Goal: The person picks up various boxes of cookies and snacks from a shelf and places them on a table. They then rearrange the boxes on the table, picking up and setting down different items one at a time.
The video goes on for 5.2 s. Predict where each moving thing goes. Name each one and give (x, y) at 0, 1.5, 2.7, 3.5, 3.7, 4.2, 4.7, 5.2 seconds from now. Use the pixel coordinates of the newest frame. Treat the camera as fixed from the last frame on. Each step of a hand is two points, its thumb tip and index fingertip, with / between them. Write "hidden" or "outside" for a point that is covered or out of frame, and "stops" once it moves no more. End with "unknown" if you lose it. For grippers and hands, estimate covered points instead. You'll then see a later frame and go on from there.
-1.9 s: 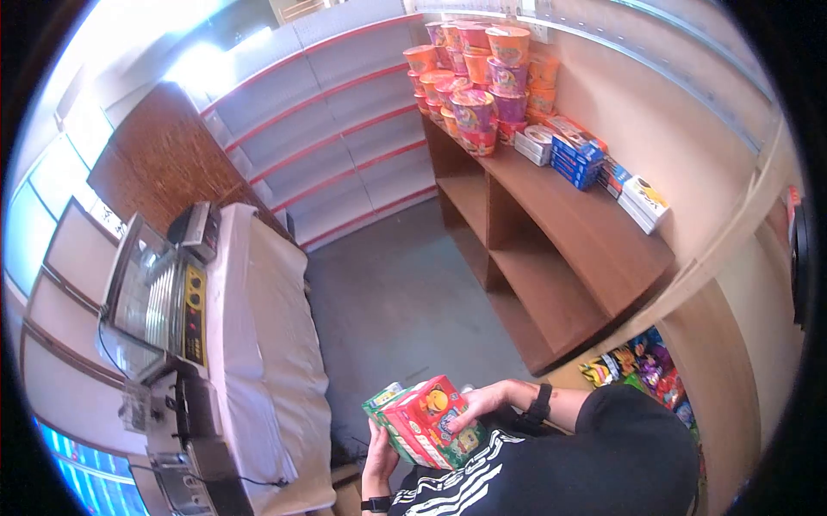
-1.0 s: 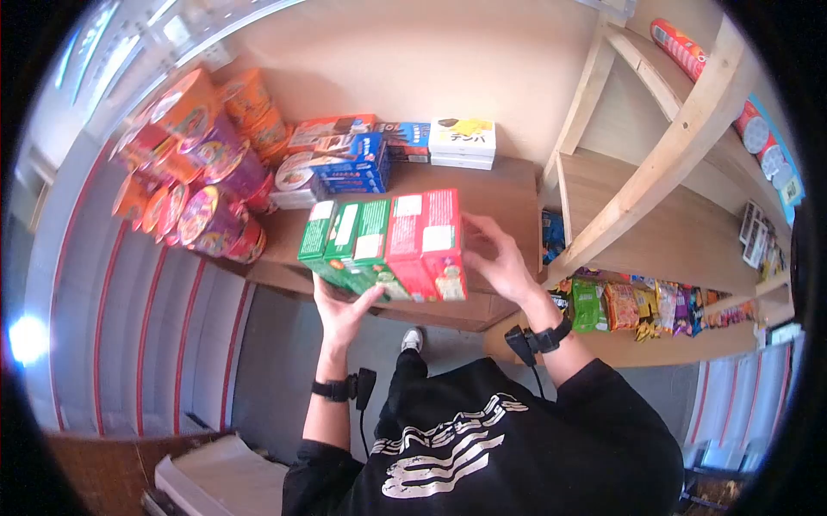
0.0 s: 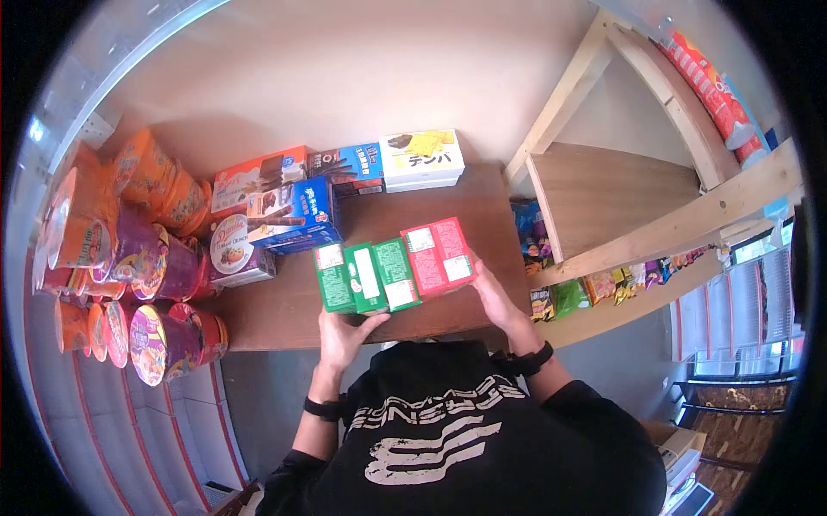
pair of red cookie boxes: (438, 255) (394, 246) (387, 278) (368, 280) (342, 271) (217, 165) (225, 169) (224, 167)
green and red cookie box: (395, 273) (387, 296) (380, 286) stops
green and red cookie box: (366, 276) (383, 306) hidden hidden hidden (367, 319) hidden hidden
green cookie box with bowl picture: (335, 277) (379, 314) hidden hidden hidden hidden hidden hidden
left hand: (386, 317)/(365, 289) (391, 312)/(385, 287) (372, 315)/(322, 268) (320, 307)/(306, 261) (304, 285)/(278, 247) (195, 169)/(210, 171) (205, 169)/(221, 165) (213, 178)/(224, 168)
right hand: (478, 261)/(456, 242) (423, 306)/(426, 250) (407, 339)/(422, 274) (407, 332)/(399, 289) (398, 331)/(390, 280) (456, 308)/(482, 246) (440, 331)/(463, 262) (391, 338)/(397, 282)

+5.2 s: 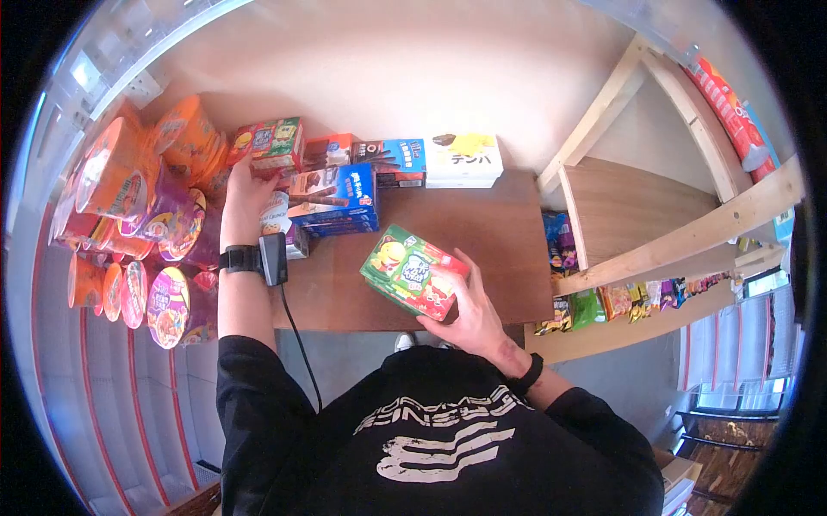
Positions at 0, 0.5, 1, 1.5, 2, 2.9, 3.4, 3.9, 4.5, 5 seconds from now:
pair of red cookie boxes: (267, 144) (269, 144) (268, 148) (285, 141) (275, 140) (268, 144) stops
green and red cookie box: (415, 271) (414, 270) (460, 250) (469, 248) (472, 234) (408, 135) (388, 108) (314, 126) (341, 124) (341, 125)
green and red cookie box: hidden hidden (442, 276) (451, 272) (452, 258) (400, 171) (383, 145) (326, 157) (340, 156) (339, 156)
left hand: (256, 154)/(267, 146) (250, 150)/(268, 149) (232, 162)/(240, 167) (273, 140)/(245, 138) (300, 151)/(273, 132) (298, 149)/(274, 129) (259, 221)/(256, 223) (312, 268)/(310, 275) stops
right hand: (422, 324)/(436, 267) (431, 317)/(438, 267) (466, 303)/(487, 251) (472, 300)/(496, 251) (474, 289)/(498, 238) (431, 198)/(450, 135) (415, 165)/(424, 108) (362, 162)/(349, 109) (362, 152)/(384, 116) (363, 156)/(387, 125)

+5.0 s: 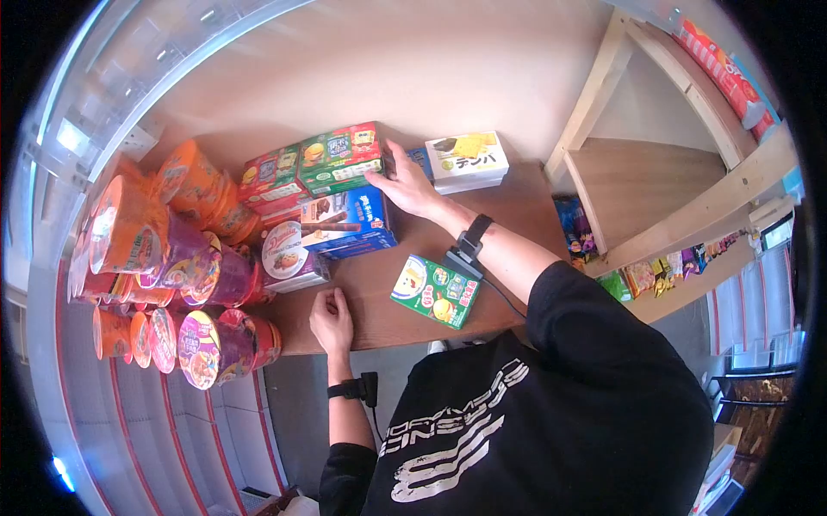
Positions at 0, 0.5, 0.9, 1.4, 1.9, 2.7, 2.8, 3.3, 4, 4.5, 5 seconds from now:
green and red cookie box: (340, 151) (346, 157) (346, 157) (346, 157) (346, 157) (346, 157) (346, 157) (346, 157) (377, 160) (322, 131) (440, 141)
green cookie box with bowl picture: (435, 290) (435, 290) (434, 287) (468, 166) (428, 152) (423, 153) (425, 152) (453, 147) (468, 155) stops
right hand: (367, 175)/(386, 139) (431, 267)/(443, 221) (451, 325)/(449, 268) (487, 209)/(503, 149) (447, 168)/(450, 125) (436, 176)/(445, 142) (438, 175)/(449, 143) (470, 167)/(477, 127) (404, 188)/(403, 128) (371, 159)/(376, 90) (470, 158)/(451, 112)

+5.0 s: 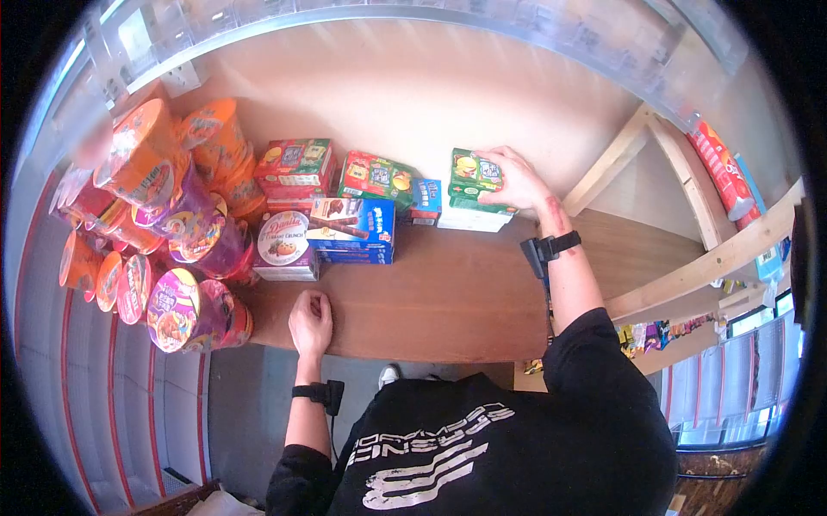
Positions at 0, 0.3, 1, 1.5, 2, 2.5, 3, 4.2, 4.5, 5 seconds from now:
green and red cookie box: (377, 179) (377, 179) (377, 179) (377, 179) (377, 179) (374, 177) (397, 135) (496, 164) stops
left hand: (323, 297)/(321, 300) (321, 297)/(319, 300) (322, 298)/(319, 300) (321, 299)/(319, 300) (319, 298)/(318, 299) (321, 299)/(319, 300) (322, 299)/(318, 300) (347, 282)/(354, 285) (353, 237)/(366, 254) (509, 196)/(504, 151)
right hand: (484, 201)/(478, 156) (488, 200)/(501, 160) (489, 188)/(505, 157) (457, 199)/(443, 193) (438, 203)/(427, 181) (406, 209)/(400, 159) (429, 172)/(438, 112) (472, 308)/(482, 307) (474, 306)/(486, 308) (481, 332)/(487, 330)

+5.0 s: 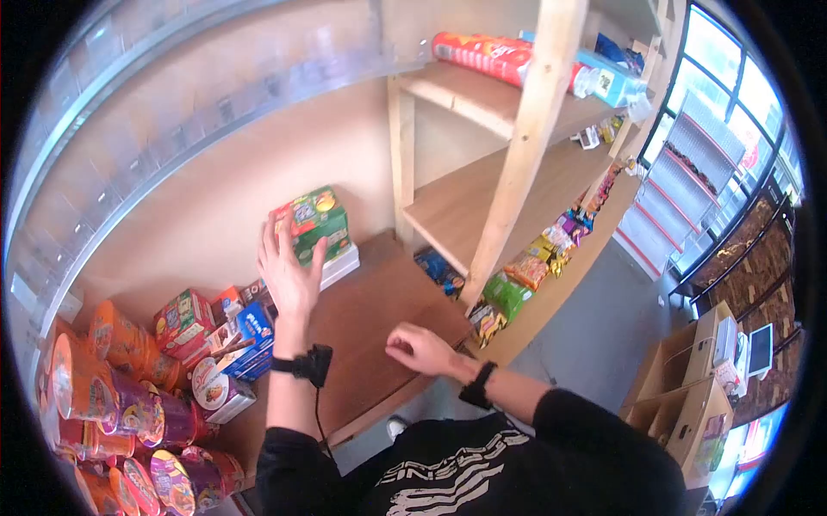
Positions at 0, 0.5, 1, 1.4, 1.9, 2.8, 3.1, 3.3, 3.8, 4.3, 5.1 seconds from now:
stack of white chocolate wafer boxes: (593, 135) (593, 135) (593, 135) (593, 135) (593, 135) (593, 135) (593, 135) (593, 135) (579, 129) (620, 145) (641, 288)
left hand: (318, 242)/(287, 214) (315, 230)/(293, 214) (522, 319)/(525, 313) (585, 360)/(578, 336) (587, 194)/(580, 191) (565, 188)/(550, 174) (569, 188)/(554, 172) (577, 172)/(558, 168) (575, 120)/(562, 118) (616, 144)/(603, 138) (651, 282)/(621, 301)
right hand: (390, 353)/(396, 348) (558, 403)/(559, 403) (546, 466)/(546, 471) (585, 459)/(582, 462) (567, 469)/(561, 474) (630, 360)/(628, 364) (632, 338)/(632, 343) (633, 314)/(632, 319) (644, 295)/(643, 299) (644, 286)/(642, 289) (636, 277)/(620, 285)

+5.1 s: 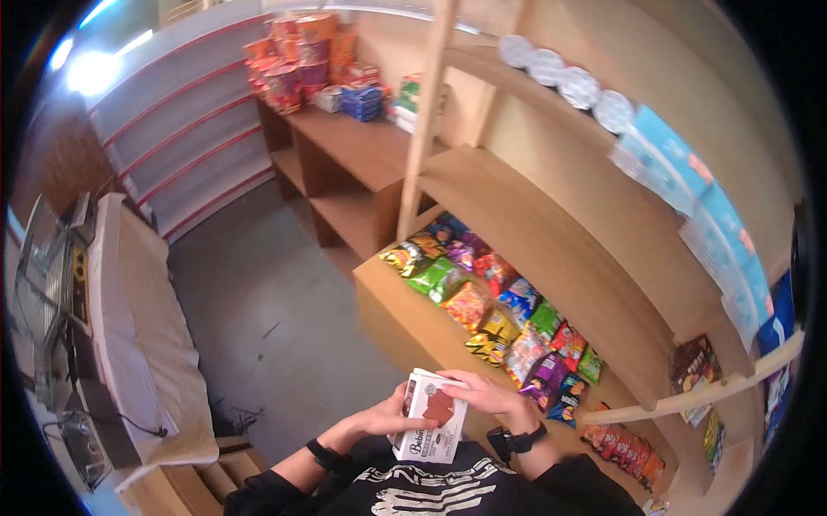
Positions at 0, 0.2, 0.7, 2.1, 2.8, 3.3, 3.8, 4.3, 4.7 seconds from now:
stack of white chocolate wafer boxes: (432, 418) (381, 403) (277, 313) (317, 143) (384, 118) stops
left hand: (434, 426)/(415, 385) (376, 425)/(357, 384) (278, 321)/(271, 312) (258, 174)/(270, 176) (281, 159)/(288, 163) (288, 147)/(295, 153) (296, 159)/(313, 165) (287, 241)/(308, 253) (292, 308)/(314, 319)
right hand: (443, 390)/(437, 377) (383, 372)/(377, 361) (287, 293)/(281, 303) (313, 142)/(328, 143) (376, 106)/(380, 126) (374, 110)/(378, 123) (337, 178)/(345, 192) (268, 376)/(264, 376) (242, 380)/(243, 380)

